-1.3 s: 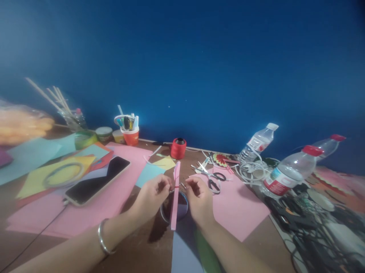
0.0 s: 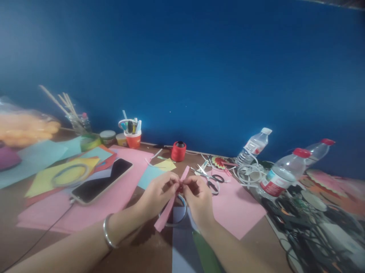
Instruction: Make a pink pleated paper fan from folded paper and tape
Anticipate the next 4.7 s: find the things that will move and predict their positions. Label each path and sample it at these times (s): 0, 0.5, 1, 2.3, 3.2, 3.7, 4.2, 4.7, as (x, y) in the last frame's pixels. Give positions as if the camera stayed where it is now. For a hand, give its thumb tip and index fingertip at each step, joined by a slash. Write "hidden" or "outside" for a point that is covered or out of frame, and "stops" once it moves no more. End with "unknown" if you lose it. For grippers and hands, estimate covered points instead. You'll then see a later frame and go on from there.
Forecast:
pink pleated paper fan: (176, 195) (176, 195) (174, 199) (176, 201) (182, 207) (177, 207) (177, 204) (180, 199)
left hand: (177, 183)/(179, 187) (178, 188)/(183, 187) (178, 187)/(176, 182) (177, 189)/(179, 182) (180, 192)/(180, 194) (183, 195)/(181, 194) (181, 193)/(185, 193) (181, 192)/(183, 187)
right hand: (185, 186)/(185, 184) (186, 183)/(188, 183) (186, 183)/(185, 178) (178, 189)/(174, 189) (184, 184)/(181, 186) (183, 183)/(181, 184) (210, 178)/(207, 179) (216, 185)/(216, 186)

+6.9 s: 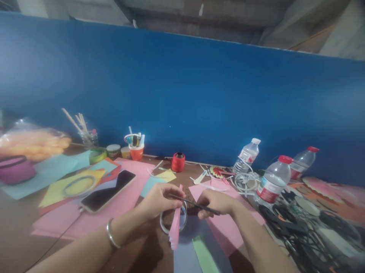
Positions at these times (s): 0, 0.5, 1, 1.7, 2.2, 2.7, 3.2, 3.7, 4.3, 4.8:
pink pleated paper fan: (177, 212) (177, 214) (177, 213) (176, 213) (176, 213) (175, 213) (172, 208) (170, 206) stops
black-handled scissors: (197, 205) (196, 205) (195, 204) (194, 203) (192, 203) (192, 204) (190, 199) (190, 200) stops
left hand: (181, 205)/(183, 197) (182, 207)/(184, 198) (182, 205)/(185, 197) (183, 204)/(184, 195) (183, 205)/(184, 195) (182, 203)/(183, 193) (181, 194)/(177, 186) (177, 193)/(172, 183) (175, 191)/(168, 184) (177, 189)/(167, 185)
right hand: (197, 219)/(206, 217) (196, 220)/(205, 216) (195, 219)/(207, 214) (194, 219)/(206, 214) (194, 218)/(207, 212) (194, 216)/(206, 217) (192, 211)/(202, 215) (194, 211)/(199, 214) (186, 212)/(196, 212) (183, 213)/(199, 211)

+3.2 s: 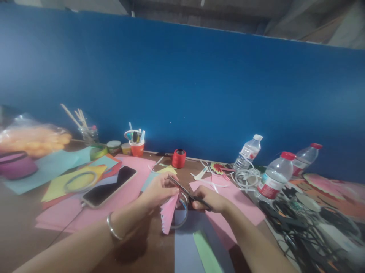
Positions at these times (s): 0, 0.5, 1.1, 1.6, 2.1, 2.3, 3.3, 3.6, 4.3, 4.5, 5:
pink pleated paper fan: (172, 203) (170, 201) (170, 200) (170, 200) (170, 200) (170, 200) (166, 189) (166, 188) (169, 195) stops
black-handled scissors: (190, 195) (190, 196) (187, 196) (188, 196) (189, 196) (194, 187) (194, 193) (193, 192) (188, 195) stops
left hand: (181, 190)/(178, 182) (177, 189)/(172, 178) (176, 187)/(168, 180) (177, 185)/(168, 181) (178, 187)/(168, 181) (178, 186)/(167, 180) (170, 174)/(159, 170) (170, 173)/(157, 170) (174, 181)/(160, 175) stops
right hand: (193, 206)/(202, 210) (195, 206)/(199, 209) (186, 207)/(196, 207) (184, 208)/(199, 206) (194, 204)/(195, 211) (199, 195)/(193, 206) (200, 202)/(202, 209) (199, 202)/(203, 209) (183, 206)/(199, 206) (182, 207)/(199, 206) (184, 207)/(196, 208)

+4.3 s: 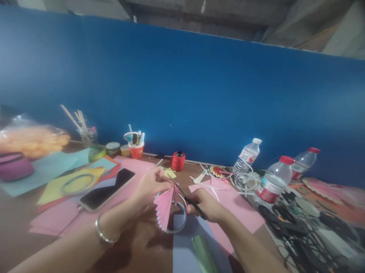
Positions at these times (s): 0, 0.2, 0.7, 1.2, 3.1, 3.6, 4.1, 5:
pink pleated paper fan: (169, 199) (168, 199) (168, 200) (168, 200) (170, 187) (168, 188) (168, 194) (170, 191)
black-handled scissors: (187, 199) (186, 198) (186, 200) (187, 198) hidden hidden (208, 206) (208, 206)
left hand: (174, 184)/(160, 179) (173, 184)/(159, 179) (173, 184)/(160, 179) (173, 185)/(159, 179) (163, 176)/(165, 177) (170, 186)/(168, 188) (166, 194)/(165, 193) unknown
right hand: (183, 210)/(198, 210) (182, 211)/(198, 211) (184, 212)/(195, 213) (189, 209)/(191, 214) (185, 182)/(182, 181) (184, 186)/(182, 189) (181, 196)/(178, 191) (173, 203)/(174, 198)

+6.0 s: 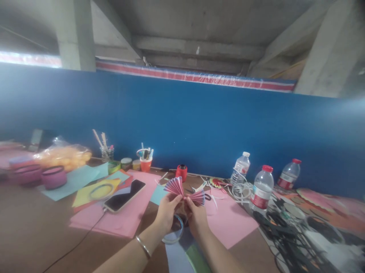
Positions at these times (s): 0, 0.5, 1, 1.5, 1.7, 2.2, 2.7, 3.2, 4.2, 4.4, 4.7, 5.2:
pink pleated paper fan: (184, 193) (184, 192) (185, 189) (184, 189) (184, 189) (184, 189) (184, 189) (183, 191) (189, 198) stops
left hand: (183, 195)/(181, 196) (181, 195)/(181, 198) (183, 197)/(183, 200) (183, 197)/(182, 201) (183, 197)/(182, 201) (183, 198)/(183, 200) (183, 198)/(184, 199) (183, 199)/(183, 202) (186, 207)/(186, 205) (187, 202)/(188, 202) (185, 203)/(185, 202) (184, 202)/(189, 200)
right hand: (187, 198)/(186, 197) (186, 199)/(187, 201) (187, 200)/(186, 202) (186, 200)/(187, 203) (185, 200)/(187, 203) (185, 200)/(186, 202) (185, 200)/(185, 202) (186, 202)/(181, 200) (183, 203)/(185, 199) (189, 200)/(189, 198) (193, 198)/(193, 196) (191, 203)/(193, 191)

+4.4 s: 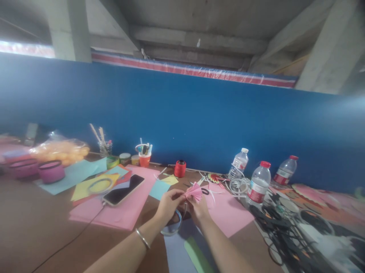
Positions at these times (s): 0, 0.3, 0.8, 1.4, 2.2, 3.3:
pink pleated paper fan: (191, 193) (189, 193) (190, 192) (188, 197) (186, 194) (180, 181)
left hand: (185, 196)/(186, 196) (183, 197)/(184, 196) (182, 196)/(188, 194) (183, 196)/(187, 199) (180, 195)/(181, 196) (175, 186)/(173, 188)
right hand: (188, 194)/(188, 192) (192, 192)/(191, 191) (189, 197)/(191, 186) (186, 200)/(188, 193) (190, 197)/(190, 193) (194, 188)/(194, 184)

